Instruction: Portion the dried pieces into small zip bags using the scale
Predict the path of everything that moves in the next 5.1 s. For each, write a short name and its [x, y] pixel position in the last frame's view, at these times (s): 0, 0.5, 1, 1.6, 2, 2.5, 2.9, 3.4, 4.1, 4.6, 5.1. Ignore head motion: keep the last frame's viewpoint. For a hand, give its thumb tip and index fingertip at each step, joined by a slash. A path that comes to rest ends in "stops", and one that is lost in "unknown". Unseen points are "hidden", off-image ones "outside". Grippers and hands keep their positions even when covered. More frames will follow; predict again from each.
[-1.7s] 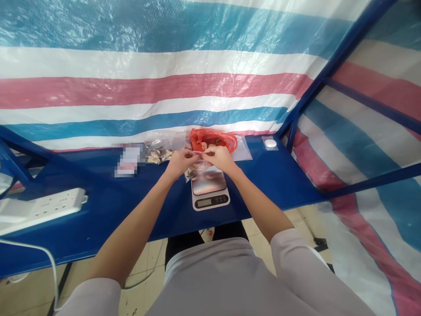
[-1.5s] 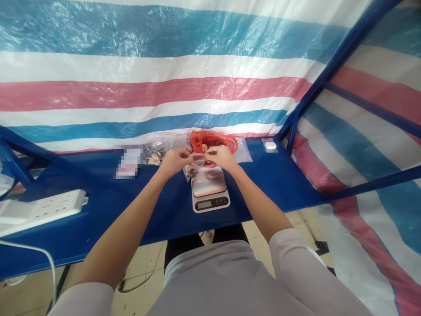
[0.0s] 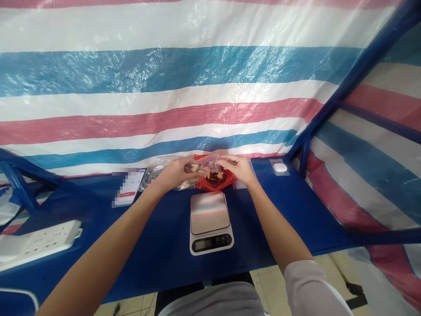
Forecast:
small clear zip bag: [206, 165] [211, 161] [213, 159] [214, 160] [214, 160] [211, 161] [210, 157] [212, 155] [209, 156] [205, 157] [204, 155]
left hand: [203, 174]/[198, 167] [211, 167]/[205, 163] [203, 164]/[203, 158] [208, 159]/[207, 157] [205, 159]/[207, 147] [205, 151]/[203, 153] [205, 152]/[202, 149] [202, 153]/[204, 152] [200, 150]/[201, 153] [195, 150]/[196, 153] [193, 148]/[195, 151]
right hand: [218, 162]/[217, 158] [222, 157]/[220, 155] [228, 154]/[226, 154] [224, 161]/[221, 162] [223, 162]/[220, 165] [223, 164]/[220, 167] [223, 166]/[220, 169] [225, 162]/[222, 166] [220, 164]/[217, 167] stops

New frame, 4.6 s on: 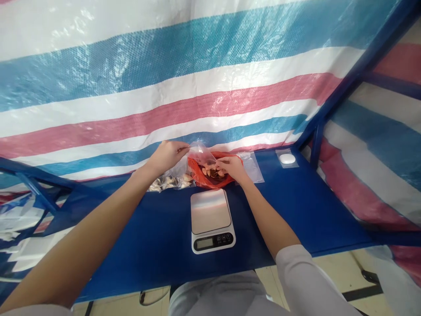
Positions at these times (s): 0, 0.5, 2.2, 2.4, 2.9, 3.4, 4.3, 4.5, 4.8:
small clear zip bag: [201, 154] [200, 153] [205, 164] [207, 165] [217, 170] [237, 170] [250, 166] stops
left hand: [189, 149]/[192, 152] [186, 147]/[189, 149] [191, 168]/[191, 168] [193, 172]/[193, 170] [207, 167]/[208, 167] [226, 169]/[224, 168] [255, 191]/[258, 187] stops
right hand: [216, 162]/[214, 165] [216, 160]/[213, 161] [218, 174]/[220, 172] [219, 175]/[221, 172] [235, 167]/[236, 162] [252, 165]/[252, 160] [250, 153]/[249, 151] [247, 152]/[244, 151] [252, 152]/[247, 149]

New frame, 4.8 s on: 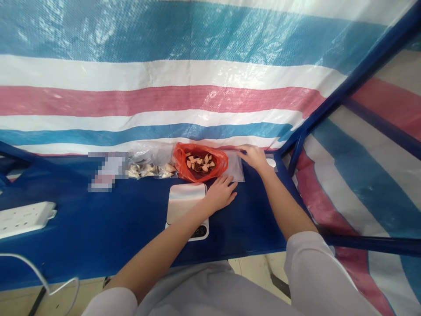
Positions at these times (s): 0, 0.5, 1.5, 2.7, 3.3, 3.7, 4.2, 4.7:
left hand: [235, 192]/[237, 184] [236, 193]/[233, 180] [233, 197]/[233, 186] [166, 198]/[167, 184] unknown
right hand: [238, 153]/[233, 149] [230, 169]/[225, 162] [235, 175]/[231, 171] [216, 191]/[216, 181] stops

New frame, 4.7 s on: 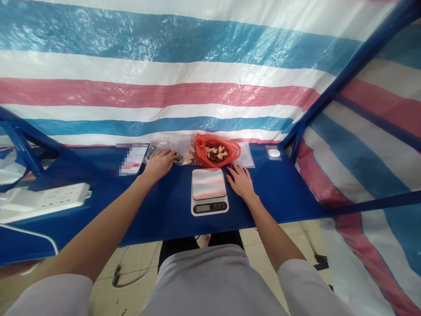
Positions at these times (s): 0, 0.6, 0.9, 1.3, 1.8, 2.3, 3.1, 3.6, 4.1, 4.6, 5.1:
small clear zip bag: [160, 149] [161, 149] [162, 147] [161, 145] [161, 148] [166, 143] [194, 151] [199, 158] [195, 161] [195, 166] [196, 165]
left hand: [170, 161]/[175, 153] [170, 158]/[172, 152] [165, 159]/[172, 153] [164, 157]/[171, 153] [165, 159]/[173, 155] [161, 153]/[168, 147] [189, 165]/[187, 155] [191, 168]/[189, 161] [177, 163]/[172, 159] [199, 149]/[196, 160] [202, 154]/[200, 158]
right hand: [228, 175]/[227, 168] [228, 175]/[227, 168] [228, 175]/[227, 168] [228, 175]/[227, 168] [228, 176]/[227, 168] [230, 174]/[229, 168] [214, 156]/[209, 148] [210, 151]/[209, 149] [209, 157]/[206, 155] [200, 159]/[200, 162] [203, 157]/[201, 159]

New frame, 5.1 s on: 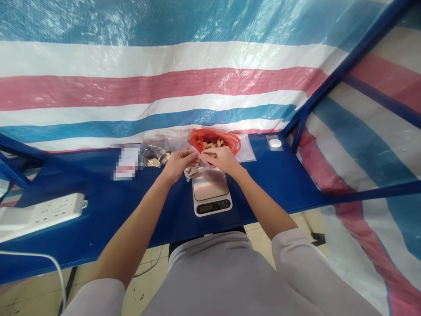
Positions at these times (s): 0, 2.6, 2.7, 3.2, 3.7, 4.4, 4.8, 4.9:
small clear zip bag: [195, 164] [194, 165] [194, 165] [199, 154] [203, 144] [210, 130] [210, 131] [208, 133]
left hand: [201, 154]/[199, 157] [196, 163]/[194, 151] [198, 169]/[197, 150] [194, 166]/[194, 159] [201, 153]/[197, 151] [201, 132]/[202, 125] stops
right hand: [202, 156]/[200, 157] [203, 155]/[204, 160] [201, 155]/[201, 158] [209, 144]/[209, 147] [212, 140]/[211, 144] [226, 126]/[224, 125] [223, 131]/[220, 133] [221, 133]/[218, 135]

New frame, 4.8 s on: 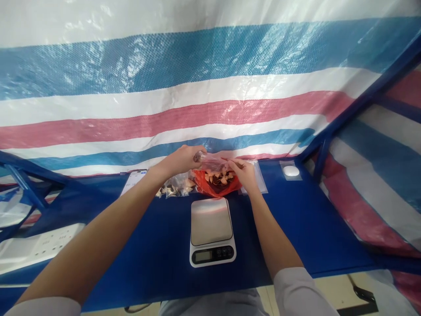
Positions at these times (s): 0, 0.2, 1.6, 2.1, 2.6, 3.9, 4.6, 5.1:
small clear zip bag: [214, 162] [212, 163] [212, 160] [210, 161] [206, 159] [204, 165] [211, 186] [241, 184]
left hand: [203, 165]/[207, 157] [203, 163]/[206, 156] [212, 152]/[209, 152] [202, 157]/[201, 157] [197, 151]/[198, 154] [187, 162]/[190, 162] [196, 186]/[198, 172] [230, 186]/[228, 184]
right hand: [229, 161]/[226, 161] [226, 163]/[224, 164] [226, 166]/[224, 168] [226, 167]/[224, 169] [221, 169]/[220, 171] [219, 177]/[220, 178] [225, 183]/[227, 183] [255, 177]/[254, 174]

